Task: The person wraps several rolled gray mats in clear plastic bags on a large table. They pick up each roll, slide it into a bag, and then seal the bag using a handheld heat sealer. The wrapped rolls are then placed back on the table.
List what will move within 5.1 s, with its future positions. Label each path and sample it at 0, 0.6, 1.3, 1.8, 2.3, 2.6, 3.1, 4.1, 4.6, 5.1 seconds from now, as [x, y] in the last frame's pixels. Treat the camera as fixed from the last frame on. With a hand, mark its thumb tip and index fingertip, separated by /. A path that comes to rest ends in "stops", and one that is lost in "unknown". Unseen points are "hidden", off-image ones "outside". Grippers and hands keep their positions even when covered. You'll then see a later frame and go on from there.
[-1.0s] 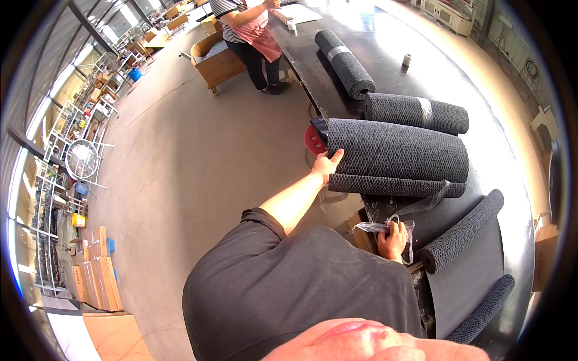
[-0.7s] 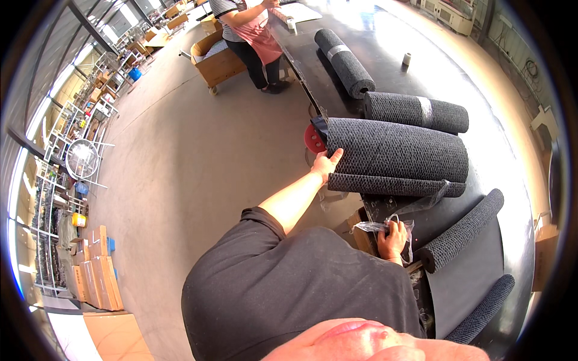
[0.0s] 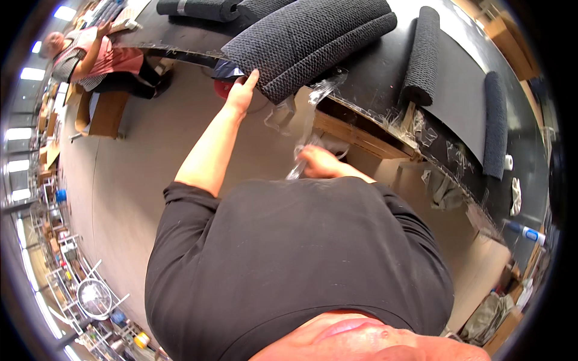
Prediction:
large loosely rolled gray mat: [312, 43] [312, 43] [310, 31] [311, 30] [336, 35] [396, 36] [406, 35] outside stops
rolled gray mat with tape band: [262, 6] [262, 6] [262, 6] [262, 6] [262, 6] [262, 6] [262, 6] [279, 25] [299, 37] [300, 38]
left hand: [256, 71]/[256, 72] [219, 152]/[216, 155] [246, 73]/[244, 66] [262, 63]/[254, 63] [302, 76]/[282, 56] [374, 70]/[354, 56] [305, 16]/[299, 10] [276, 37]/[262, 18] [300, 62]/[286, 35] [294, 39]/[292, 29]
right hand: [309, 168]/[301, 159] [361, 119]/[369, 109] [336, 143]/[334, 134] [345, 73]/[339, 74] [365, 55]/[369, 53] [420, 50]/[425, 49] [428, 47]/[447, 45] [309, 33]/[320, 13] [328, 63]/[344, 44] [330, 65]/[344, 46]

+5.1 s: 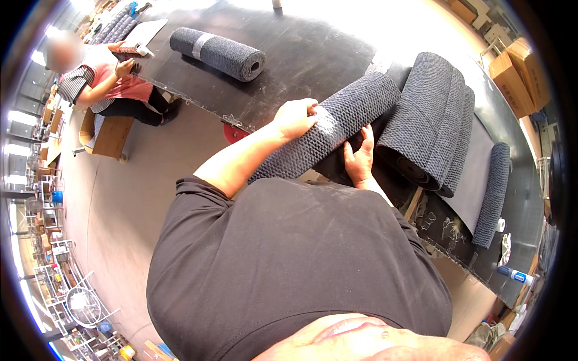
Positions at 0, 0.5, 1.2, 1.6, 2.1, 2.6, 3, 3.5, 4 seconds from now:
left hand: [317, 119]/[315, 105] [319, 112]/[319, 105] [306, 160]/[298, 121] stops
right hand: [347, 145]/[365, 128] [344, 145]/[364, 129] [319, 134]/[318, 115] [322, 130]/[325, 115] [326, 125]/[327, 119] [325, 120]/[327, 118] [332, 113]/[331, 113] [326, 124]/[328, 123] [327, 113]/[323, 110]

